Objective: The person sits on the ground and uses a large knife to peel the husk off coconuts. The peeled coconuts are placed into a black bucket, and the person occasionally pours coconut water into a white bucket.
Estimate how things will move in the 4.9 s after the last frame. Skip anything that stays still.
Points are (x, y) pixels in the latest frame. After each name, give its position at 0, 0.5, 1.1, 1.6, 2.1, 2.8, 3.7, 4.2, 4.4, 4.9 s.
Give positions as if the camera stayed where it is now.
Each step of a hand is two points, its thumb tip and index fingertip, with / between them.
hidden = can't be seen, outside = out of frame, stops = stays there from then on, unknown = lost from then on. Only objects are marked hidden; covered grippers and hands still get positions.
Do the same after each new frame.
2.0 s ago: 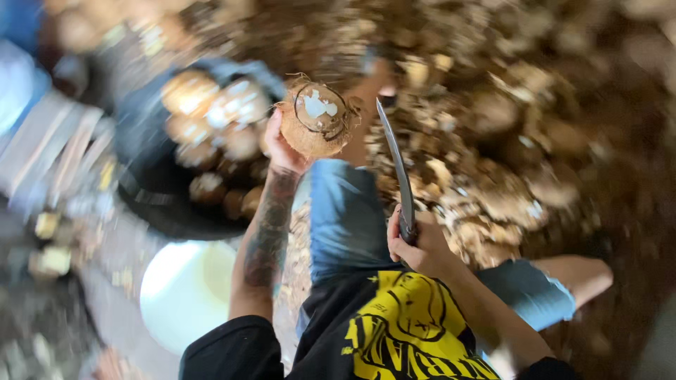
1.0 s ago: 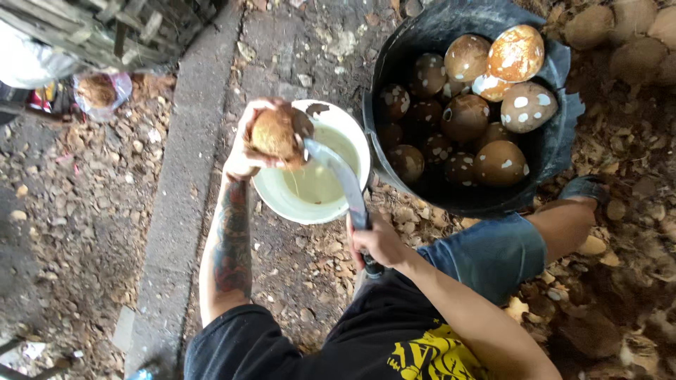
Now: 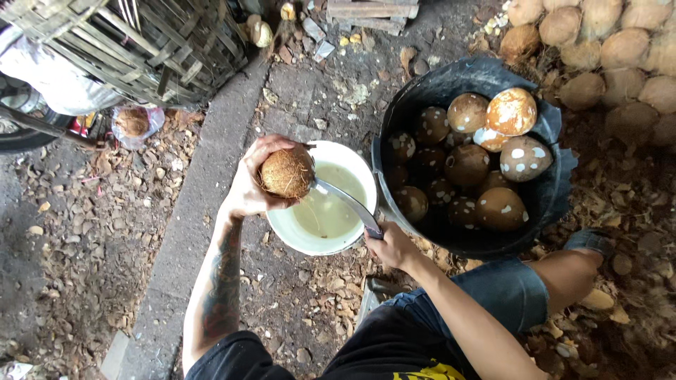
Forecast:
brown coconut: (287, 173) (288, 170) (289, 171) (299, 170) (303, 168) (307, 167) (309, 168) (302, 169) stops
large knife with black handle: (354, 205) (356, 202) (364, 202) (372, 201) (375, 199) (377, 200) (375, 196) (370, 198) (367, 198) (363, 197)
left hand: (295, 207)/(291, 148) (295, 203)/(296, 146) (301, 208)/(302, 145) (309, 206)/(316, 146) (309, 204)/(322, 143) (309, 203)/(331, 144) (304, 203)/(331, 146) (300, 203)/(324, 146) (295, 202)/(320, 147) (293, 203)/(322, 153)
right hand: (369, 248)/(373, 259) (366, 241)/(375, 251) (374, 240)/(381, 254) (382, 238)/(387, 252) (388, 238)/(393, 252) (391, 241)/(397, 250) (392, 240)/(394, 245) (386, 241)/(387, 246) (383, 242)/(384, 248) (380, 245)/(381, 249)

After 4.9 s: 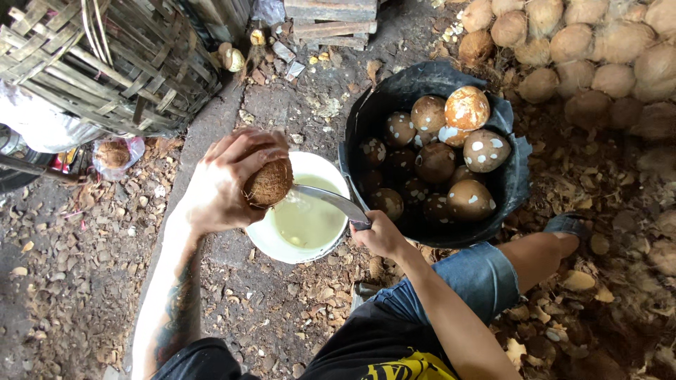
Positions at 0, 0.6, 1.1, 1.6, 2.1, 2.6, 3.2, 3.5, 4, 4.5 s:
brown coconut: (267, 179) (272, 191) (274, 193) (270, 193) (278, 155) (487, 119) outside outside outside (541, 367)
large knife with black handle: (337, 201) (347, 226) (342, 229) (341, 228) (361, 220) (528, 262) outside outside outside outside
left hand: (262, 208)/(283, 158) (255, 213)/(294, 194) (255, 214)/(295, 198) (263, 214)/(291, 189) (294, 171)/(273, 131) (464, 99)/(489, 99) outside (591, 367)/outside outside (569, 358)/(557, 365)
right hand: (357, 245)/(359, 249) (365, 271)/(367, 273) (358, 270)/(357, 270) (360, 274)/(361, 275) (374, 276)/(375, 277) (474, 293)/(478, 293) outside outside outside outside

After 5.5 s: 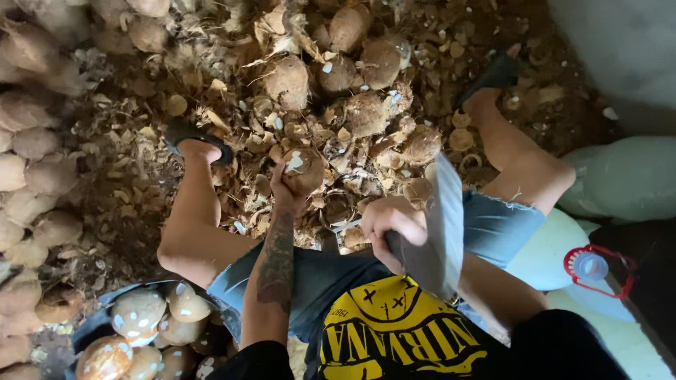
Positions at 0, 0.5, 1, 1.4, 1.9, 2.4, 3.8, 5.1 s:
brown coconut: (302, 170) (302, 160) (301, 152) (308, 156) (303, 165) (303, 158) (302, 164) (305, 167)
large knife with black handle: (441, 227) (332, 183) (376, 175) (371, 210) (412, 227) (343, 183) (349, 170) (350, 169)
left hand: (283, 159)/(298, 158) (285, 153)/(296, 156) (282, 153)/(283, 134) (288, 143)/(305, 145) (277, 152)/(296, 149) (306, 151)/(292, 137) (265, 165)/(293, 145) (279, 155)/(297, 158)
right hand: (374, 268)/(382, 253) (358, 241)/(357, 232) (368, 265)/(377, 263) (353, 221)/(353, 220) (360, 227)/(362, 228) (353, 234)/(358, 235) (363, 226)/(367, 227) (366, 227)/(366, 225)

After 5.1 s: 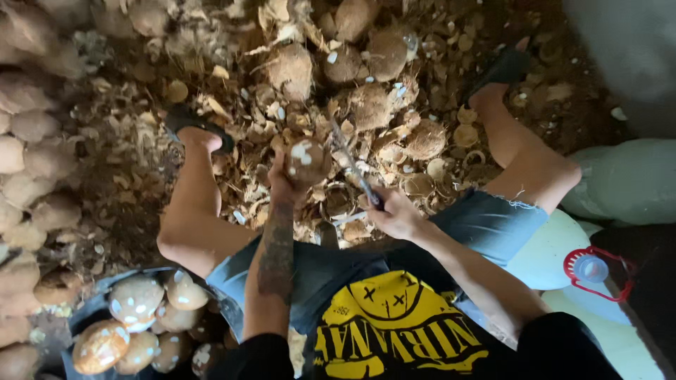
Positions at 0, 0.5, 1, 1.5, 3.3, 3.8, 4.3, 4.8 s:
brown coconut: (307, 160) (304, 171) (300, 162) (301, 163) (309, 167) (305, 169) (296, 171) (295, 166)
large knife with black handle: (353, 164) (360, 191) (331, 178) (442, 234) (435, 239) (410, 194) (361, 148) (354, 163)
left hand: (281, 147)/(300, 151) (278, 149)/(289, 146) (278, 148)/(294, 147) (280, 150)/(291, 149) (291, 150)/(306, 153) (283, 158)/(302, 162) (269, 153)/(289, 153) (265, 161)/(282, 157)
right hand: (367, 222)/(367, 221) (358, 210)/(376, 224) (350, 219)/(364, 202) (363, 222)/(362, 210) (367, 231)/(369, 224) (361, 231)/(362, 216) (369, 214)/(370, 205) (364, 207)/(374, 223)

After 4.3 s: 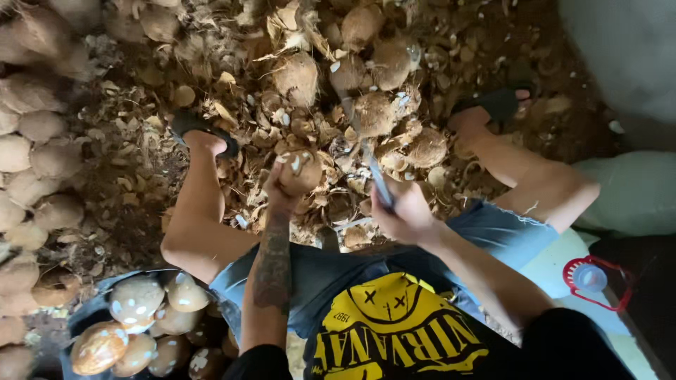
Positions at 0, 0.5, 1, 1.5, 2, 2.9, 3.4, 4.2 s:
large knife with black handle: (363, 148) (356, 163) (351, 176) (359, 197) (344, 193) (372, 154) (355, 154) (428, 236)
right hand: (371, 214)/(372, 205) (366, 207)/(376, 223) (370, 220)/(382, 223) (370, 221)/(373, 214) (360, 211)/(363, 211) (374, 211)/(376, 229) (381, 196)/(377, 197) (363, 230)/(362, 222)

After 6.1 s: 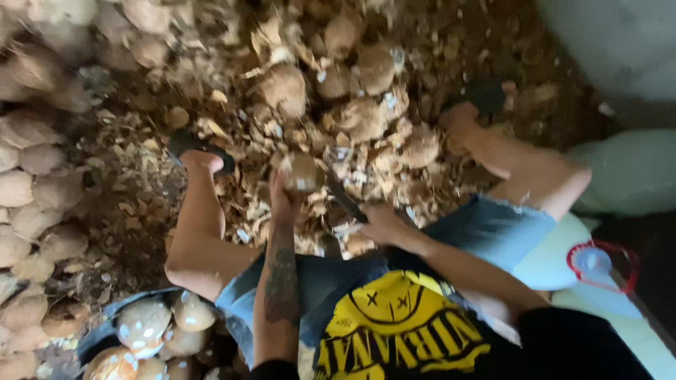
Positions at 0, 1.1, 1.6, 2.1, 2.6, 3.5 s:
brown coconut: (301, 173) (295, 178) (292, 172) (293, 169) (331, 182) (298, 176)
large knife with black handle: (341, 194) (325, 195) (438, 236) (346, 151) (343, 144) (344, 188)
left hand: (276, 163)/(290, 166) (274, 169)/(289, 168) (286, 165)/(275, 166) (277, 161)/(271, 164) (332, 180)/(321, 168) (276, 174)/(290, 164)
right hand: (358, 235)/(367, 226) (356, 230)/(357, 224) (348, 229)/(348, 219) (346, 227)/(351, 227) (352, 217)/(359, 222) (368, 226)/(375, 228)

